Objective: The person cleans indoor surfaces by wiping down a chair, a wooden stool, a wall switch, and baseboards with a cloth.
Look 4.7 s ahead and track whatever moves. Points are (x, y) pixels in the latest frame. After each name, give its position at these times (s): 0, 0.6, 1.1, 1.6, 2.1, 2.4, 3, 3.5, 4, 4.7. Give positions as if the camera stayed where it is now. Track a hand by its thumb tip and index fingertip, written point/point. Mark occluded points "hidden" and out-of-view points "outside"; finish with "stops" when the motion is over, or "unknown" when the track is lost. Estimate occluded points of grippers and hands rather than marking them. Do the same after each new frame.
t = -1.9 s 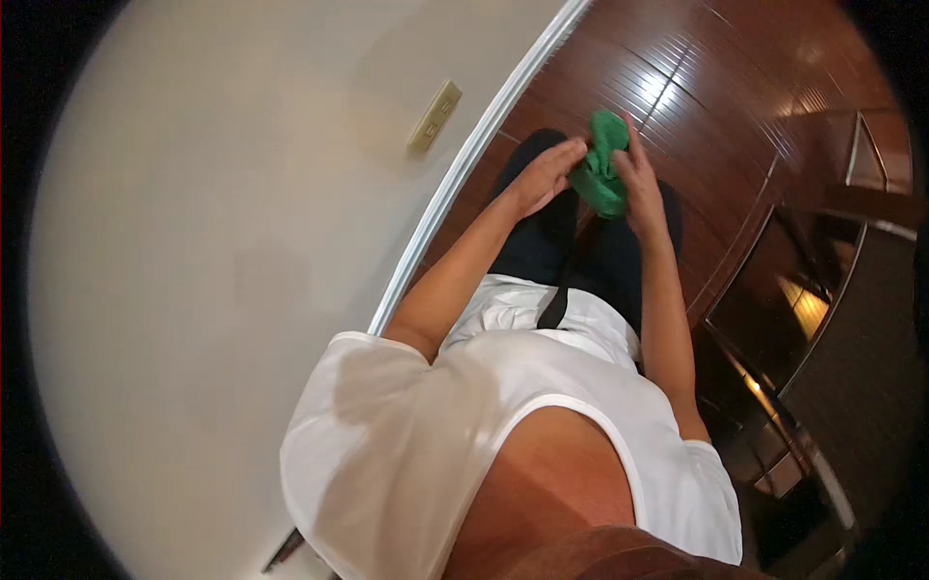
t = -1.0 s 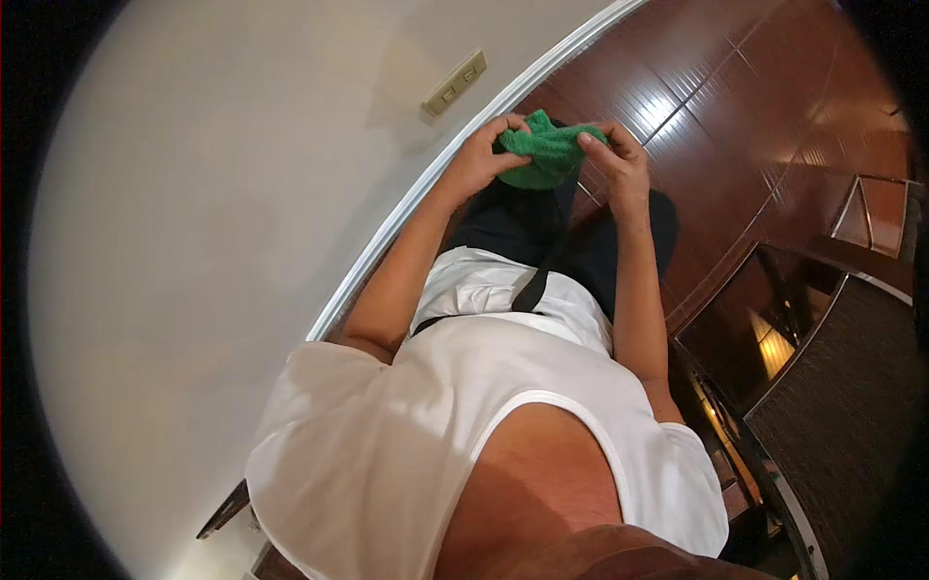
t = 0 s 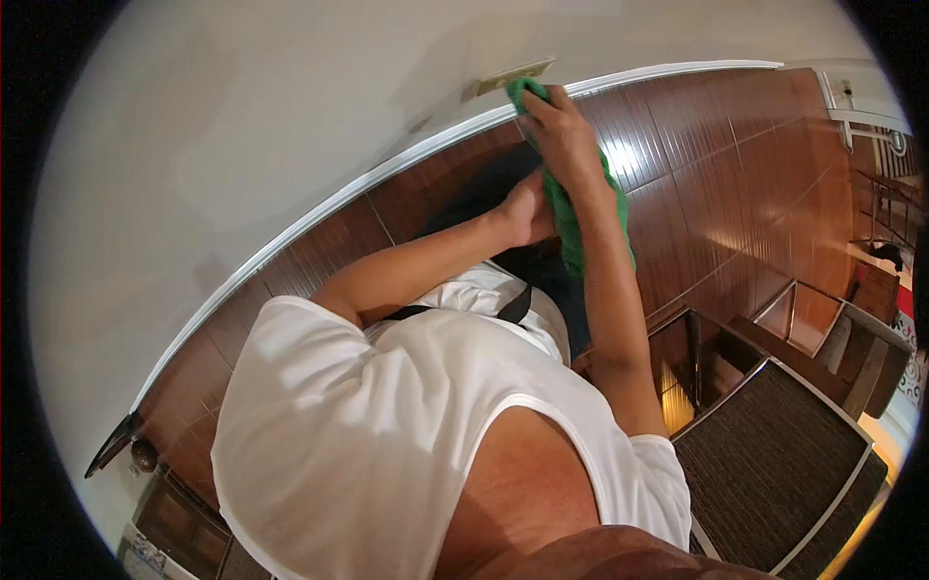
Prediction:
green cleaning cloth: (560, 196) (560, 155) (564, 154) (568, 154) (605, 149) (564, 151) (566, 163) (567, 149) (558, 165) (590, 177)
left hand: (556, 157)/(590, 169) (564, 134)/(593, 146) (568, 133)/(597, 147) (571, 134)/(597, 147) (586, 147)/(614, 159) (559, 141)/(590, 150) (526, 153)/(557, 161) (562, 136)/(592, 145) (558, 148)/(580, 156) (550, 156)/(570, 164)
right hand: (530, 116)/(532, 98) (556, 91)/(554, 76) (559, 86)/(552, 73) (564, 85)/(561, 72) (628, 84)/(619, 72) (564, 67)/(575, 61) (494, 88)/(507, 84) (579, 65)/(588, 59) (575, 71)/(579, 67) (568, 77)/(579, 77)

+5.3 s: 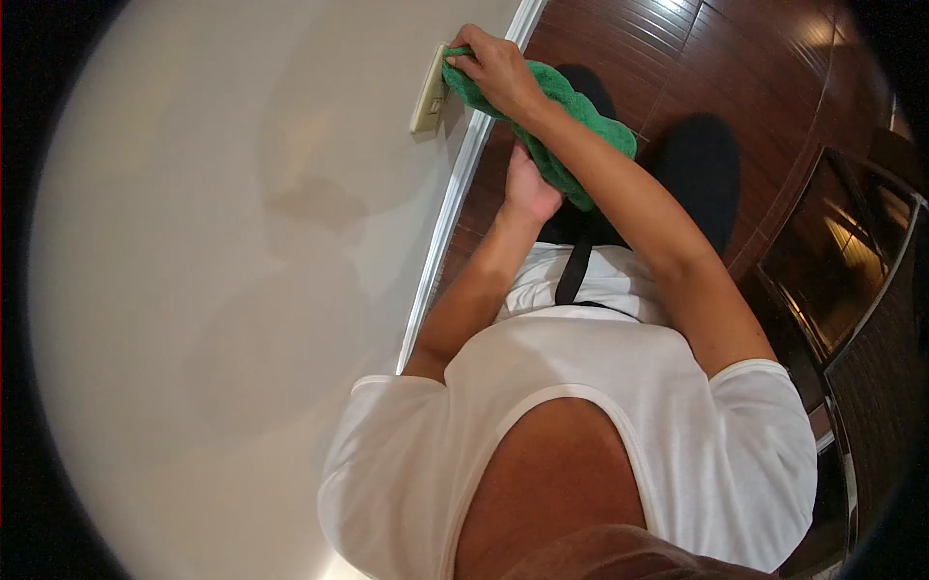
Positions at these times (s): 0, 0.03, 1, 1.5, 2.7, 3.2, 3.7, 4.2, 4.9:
green cleaning cloth: (575, 110) (575, 110) (564, 133) (564, 132) (565, 112) (522, 160) (547, 146) (541, 143) (553, 149)
left hand: (526, 127)/(553, 113) (527, 126)/(554, 113) (520, 150)/(546, 137) (524, 153)/(546, 139) (515, 133)/(544, 117) (513, 153)/(538, 138) (498, 169)/(525, 154) (503, 169)/(528, 153) (518, 176)/(542, 161)
right hand: (453, 57)/(460, 44) (455, 57)/(462, 44) (453, 93)/(461, 82) (459, 94)/(468, 82) (451, 52)/(461, 40) (460, 81)/(467, 78) (427, 98)/(441, 83) (429, 104)/(436, 92) (457, 117)/(465, 105)

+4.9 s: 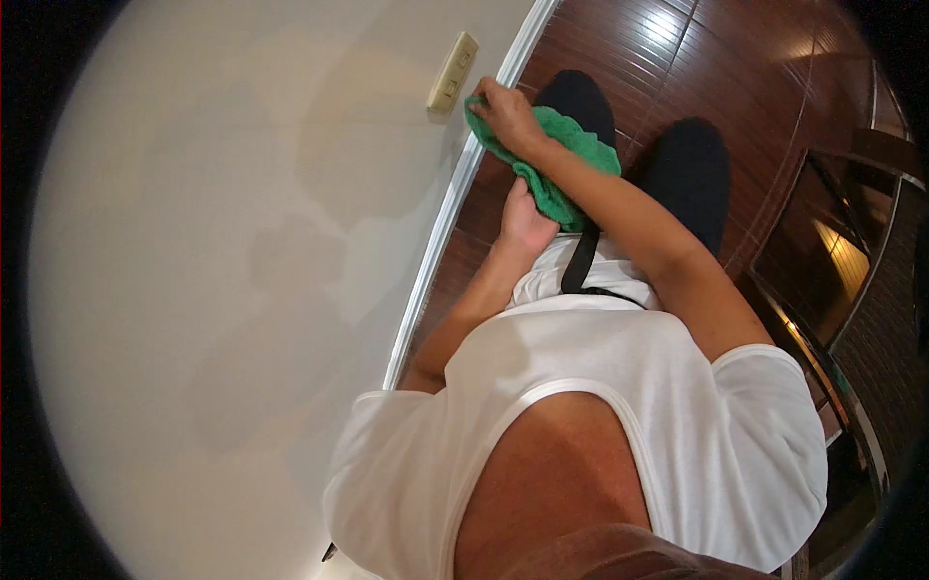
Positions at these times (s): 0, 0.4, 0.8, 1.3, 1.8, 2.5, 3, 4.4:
green cleaning cloth: (560, 138) (554, 131) (553, 126) (521, 169) (512, 177) (512, 178) (516, 173) (518, 174)
left hand: (527, 163)/(550, 150) (519, 160)/(542, 147) (519, 160)/(542, 144) (512, 160)/(536, 144) (499, 172)/(524, 154) (500, 174)/(523, 156) (506, 168)/(532, 150) (514, 172)/(532, 159)
right hand: (469, 106)/(478, 95) (451, 108)/(458, 94) (444, 106)/(454, 93) (454, 101)/(462, 100) (451, 111)/(454, 116) (450, 106)/(450, 111) (451, 91)/(460, 87) (456, 125)/(453, 120)

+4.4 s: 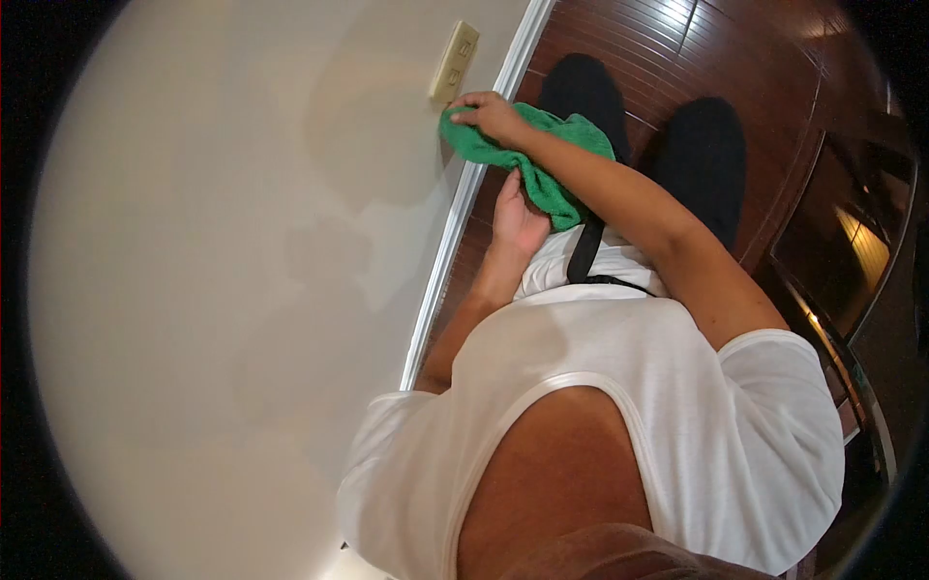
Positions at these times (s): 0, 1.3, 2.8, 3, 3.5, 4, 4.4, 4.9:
green cleaning cloth: (523, 165) (546, 110) (658, 94) (702, 104) (760, 102) (683, 32) (465, 171) (529, 16)
left hand: (517, 164)/(536, 150) (535, 107)/(558, 93) (617, 85)/(638, 80) (690, 74)/(699, 74) (762, 99)/(744, 75) (650, 47)/outside (456, 200)/(441, 180) (533, 31)/(527, 17)
right hand: (453, 116)/(450, 111) (477, 14)/(474, 4) (706, 56)/(703, 39) (733, 112)/(726, 93) (785, 131)/(770, 117) (779, 137)/(770, 125) (745, 115)/(734, 105) (741, 102)/(732, 92)

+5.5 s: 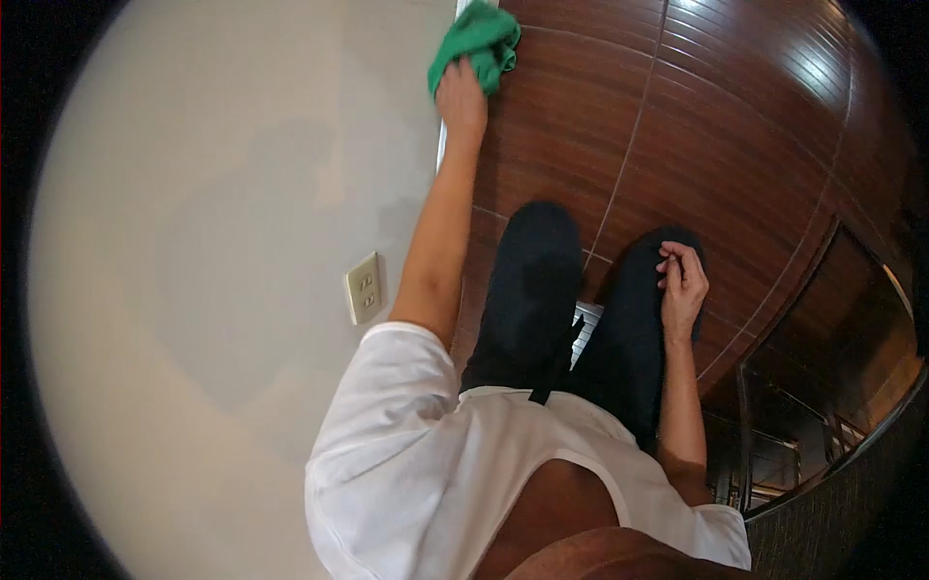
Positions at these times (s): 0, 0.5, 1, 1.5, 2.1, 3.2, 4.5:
green cleaning cloth: (478, 43) (461, 216) (494, 96) (458, 246) (488, 80) (484, 139) (479, 126)
left hand: (469, 81)/(462, 58) (459, 239)/(451, 226) (476, 93)/(474, 85) (453, 253)/(455, 237) (473, 55)/(465, 50) (474, 134)/(471, 129) (462, 130)/(458, 125)
right hand: (675, 258)/(665, 246) (674, 269)/(665, 257) (675, 264)/(666, 252) (708, 175)/(716, 149) (677, 169)/(738, 151) (639, 224)/(695, 206) (640, 225)/(697, 205)

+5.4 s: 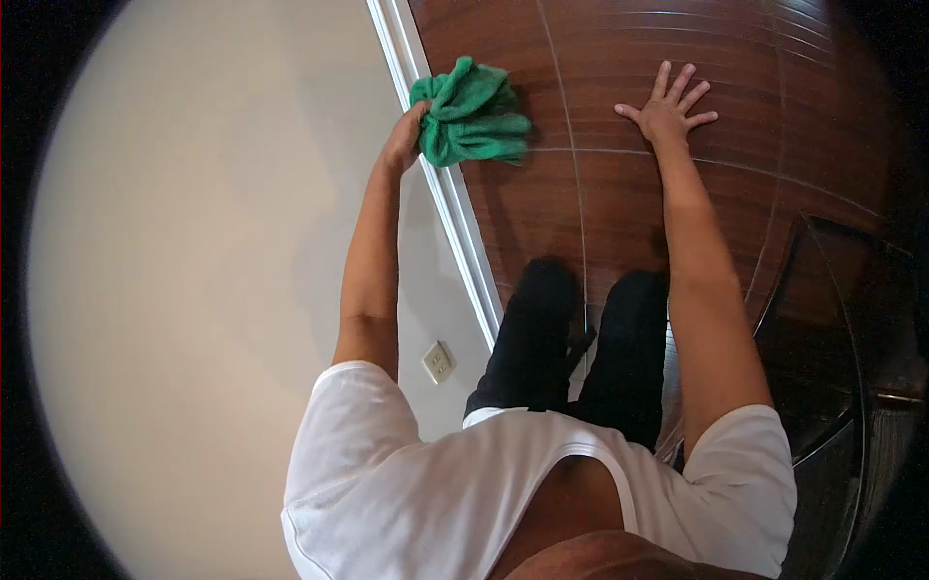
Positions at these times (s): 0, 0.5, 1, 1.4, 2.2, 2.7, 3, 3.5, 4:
green cleaning cloth: (467, 116) (519, 73) (508, 63) (504, 63) (491, 68) (402, 77) (364, 96) (399, 105) outside
left hand: (430, 98)/(444, 102) (549, 100)/(497, 51) (549, 96)/(496, 52) (536, 86)/(500, 53) (512, 101)/(510, 66) (383, 99)/(372, 83) (362, 103)/(348, 89) (403, 94)/(399, 69) outside

